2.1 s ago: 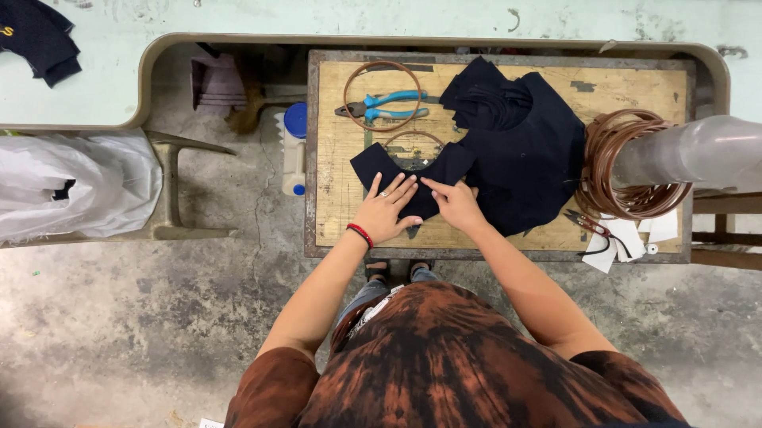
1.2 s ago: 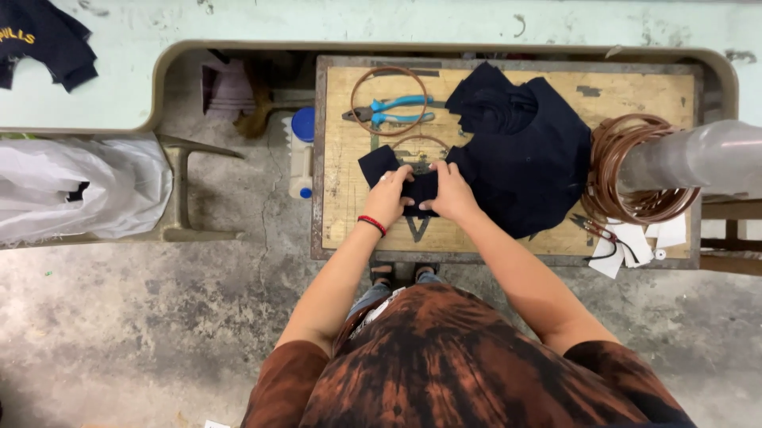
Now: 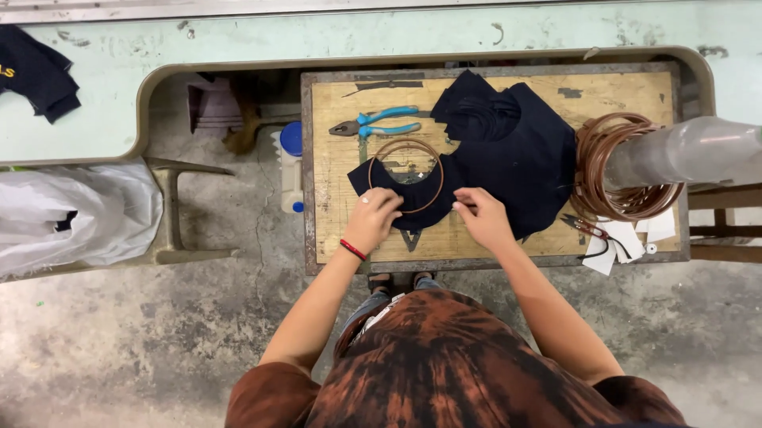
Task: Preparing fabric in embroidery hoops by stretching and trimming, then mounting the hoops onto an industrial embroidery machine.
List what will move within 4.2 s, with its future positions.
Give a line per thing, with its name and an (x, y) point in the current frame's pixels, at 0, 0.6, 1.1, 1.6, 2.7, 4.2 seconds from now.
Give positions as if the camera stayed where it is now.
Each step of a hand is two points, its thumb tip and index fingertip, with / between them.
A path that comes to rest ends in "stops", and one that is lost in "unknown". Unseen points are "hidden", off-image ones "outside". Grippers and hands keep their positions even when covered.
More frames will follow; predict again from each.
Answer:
left hand: (400, 207)/(399, 199) (397, 218)/(369, 166) (397, 220)/(373, 171) (397, 221)/(371, 171) (396, 221)/(374, 178) (400, 235)/(407, 218)
right hand: (456, 202)/(455, 190) (427, 217)/(433, 174) (427, 217)/(422, 180) (426, 213)/(414, 168) (428, 215)/(430, 163) (410, 237)/(411, 215)

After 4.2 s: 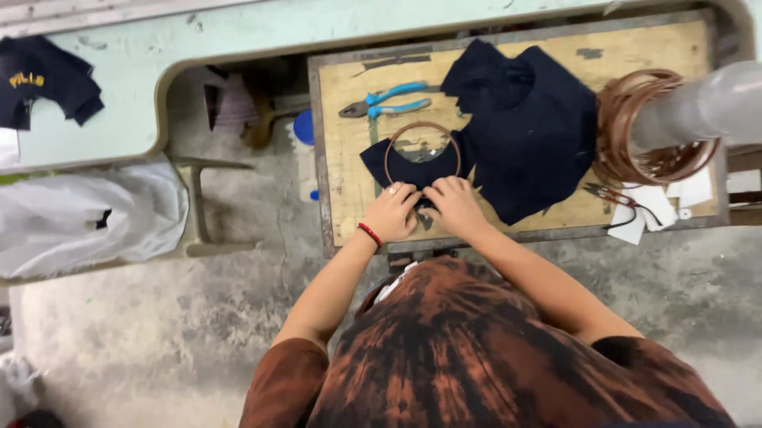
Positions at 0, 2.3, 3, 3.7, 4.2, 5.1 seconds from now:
navy curved fabric piece: (421, 174) outside outside hidden hidden hidden
thin brown inner hoop: (423, 159) outside outside hidden hidden hidden
brown outer hoop: (423, 160) outside outside hidden hidden hidden
left hand: (416, 211)/(422, 194) outside outside (516, 326)/(509, 304) (403, 271)/(397, 254) (437, 222)/(443, 204)
right hand: (426, 212)/(426, 190) outside outside (689, 381)/(689, 342) (609, 158)/(625, 155) (468, 210)/(475, 208)

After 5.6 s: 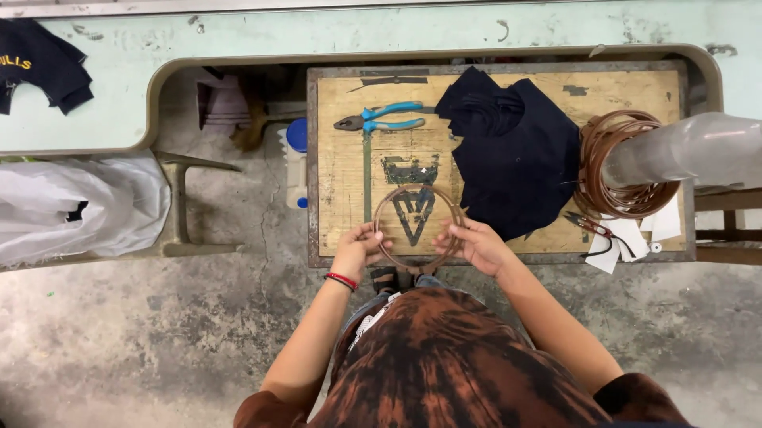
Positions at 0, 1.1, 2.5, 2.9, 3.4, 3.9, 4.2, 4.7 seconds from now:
brown outer hoop: (416, 226) (411, 167) (413, 176) stops
brown outer hoop with clasp: (419, 231) (539, 155) (535, 160) (573, 157) (603, 173) (536, 147) stops
navy curved fabric piece: hidden hidden hidden hidden (490, 106) (370, 122) (315, 200) (316, 237)
navy curved fabric piece: hidden hidden hidden hidden hidden (420, 146) (415, 139) (464, 112)
left hand: (382, 233)/(379, 223) (383, 181)/(381, 176) (422, 217)/(396, 177) (487, 174)/(486, 136) (502, 148)/(491, 144) (349, 103)/(343, 105) (276, 175)/(276, 180) (317, 216)/(315, 219)
right hand: (449, 228)/(442, 223) (566, 182)/(566, 184) (520, 204)/(529, 196) (566, 201)/(570, 198) (587, 218)/(590, 220) (506, 187)/(503, 175) (433, 190)/(421, 160) (488, 134)/(477, 107)

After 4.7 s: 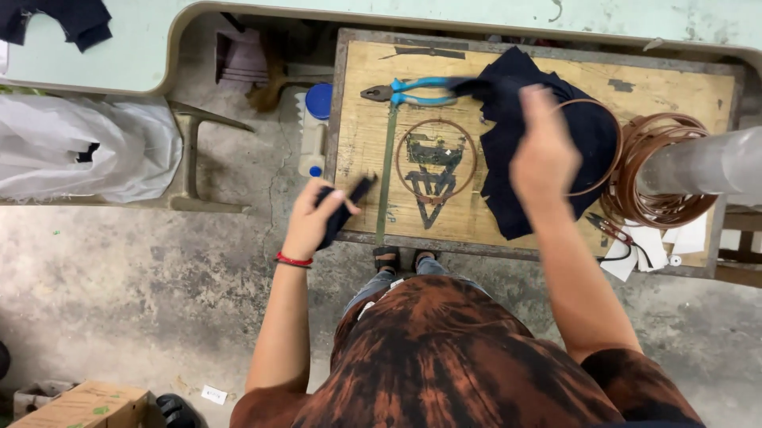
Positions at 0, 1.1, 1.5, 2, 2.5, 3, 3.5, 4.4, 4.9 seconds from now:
navy curved fabric piece: (338, 210) (435, 190) (428, 182) stops
navy curved fabric piece: (506, 97) (571, 122) stops
thin brown inner hoop: hidden hidden hidden hidden hidden hidden outside (436, 163) (435, 163)
left hand: (342, 189)/(339, 191) (428, 222)/(443, 181) (423, 218)/(434, 184) (428, 208)/(434, 181) (424, 213)/(434, 182) (437, 221)/(435, 186) (432, 198)/(425, 167) (412, 198)/(405, 142) (416, 203)/(403, 143)
right hand: (535, 124)/(528, 94) (440, 176)/(448, 165) (442, 173)/(451, 164) (531, 156)/(556, 131) (584, 161)/(587, 131) (622, 197)/(650, 190) (742, 192)/(727, 191) (449, 195)/(467, 159) (447, 203)/(461, 162)

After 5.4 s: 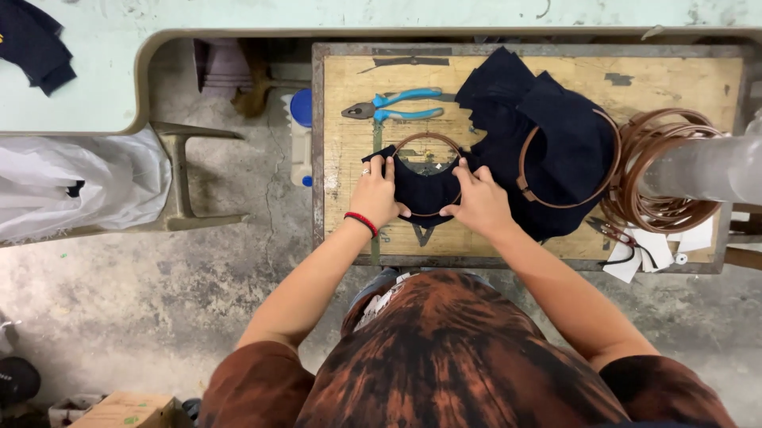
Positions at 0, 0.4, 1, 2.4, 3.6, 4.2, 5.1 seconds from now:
brown outer hoop: (426, 176) (426, 173) (426, 178) (427, 178) (532, 295) (578, 392) (533, 264)
navy curved fabric piece: (425, 193) (425, 189) (424, 193) (425, 196) (506, 302) (568, 374) (522, 252)
thin brown inner hoop: (426, 175) (426, 172) (427, 177) (427, 176) (533, 293) (578, 391) (533, 264)
left hand: (409, 220)/(389, 160) (409, 215)/(389, 160) (410, 219)/(389, 161) (416, 234)/(436, 212) (502, 260)/(509, 248) (606, 361)/(598, 355) (547, 230)/(555, 220)
right hand: (446, 214)/(455, 174) (443, 209)/(451, 175) (444, 216)/(449, 178) (448, 218)/(441, 209) (552, 323)/(604, 307) (625, 393)/(612, 378) (581, 263)/(575, 251)

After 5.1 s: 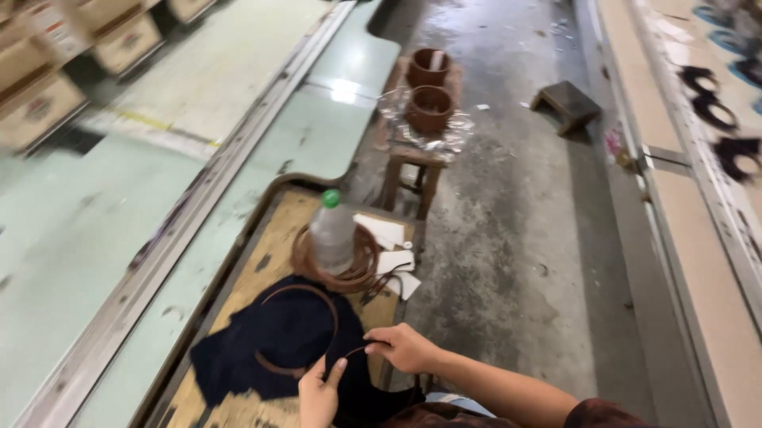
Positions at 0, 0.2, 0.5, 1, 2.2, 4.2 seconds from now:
brown outer hoop: (367, 382) (419, 352) (535, 361) outside hidden hidden
navy curved fabric piece: (354, 390) (401, 350) (518, 349) outside hidden hidden
thin brown inner hoop: (367, 380) (419, 351) (536, 361) outside hidden hidden
left hand: (342, 360)/(339, 346) (379, 342)/(374, 329) (493, 326)/(494, 320) (734, 381)/(746, 358) (555, 173)/(555, 170) (734, 114)/(735, 117)
right hand: (367, 347)/(362, 343) (432, 317)/(424, 315) (576, 339)/(566, 337) outside (717, 190)/(737, 192) unknown

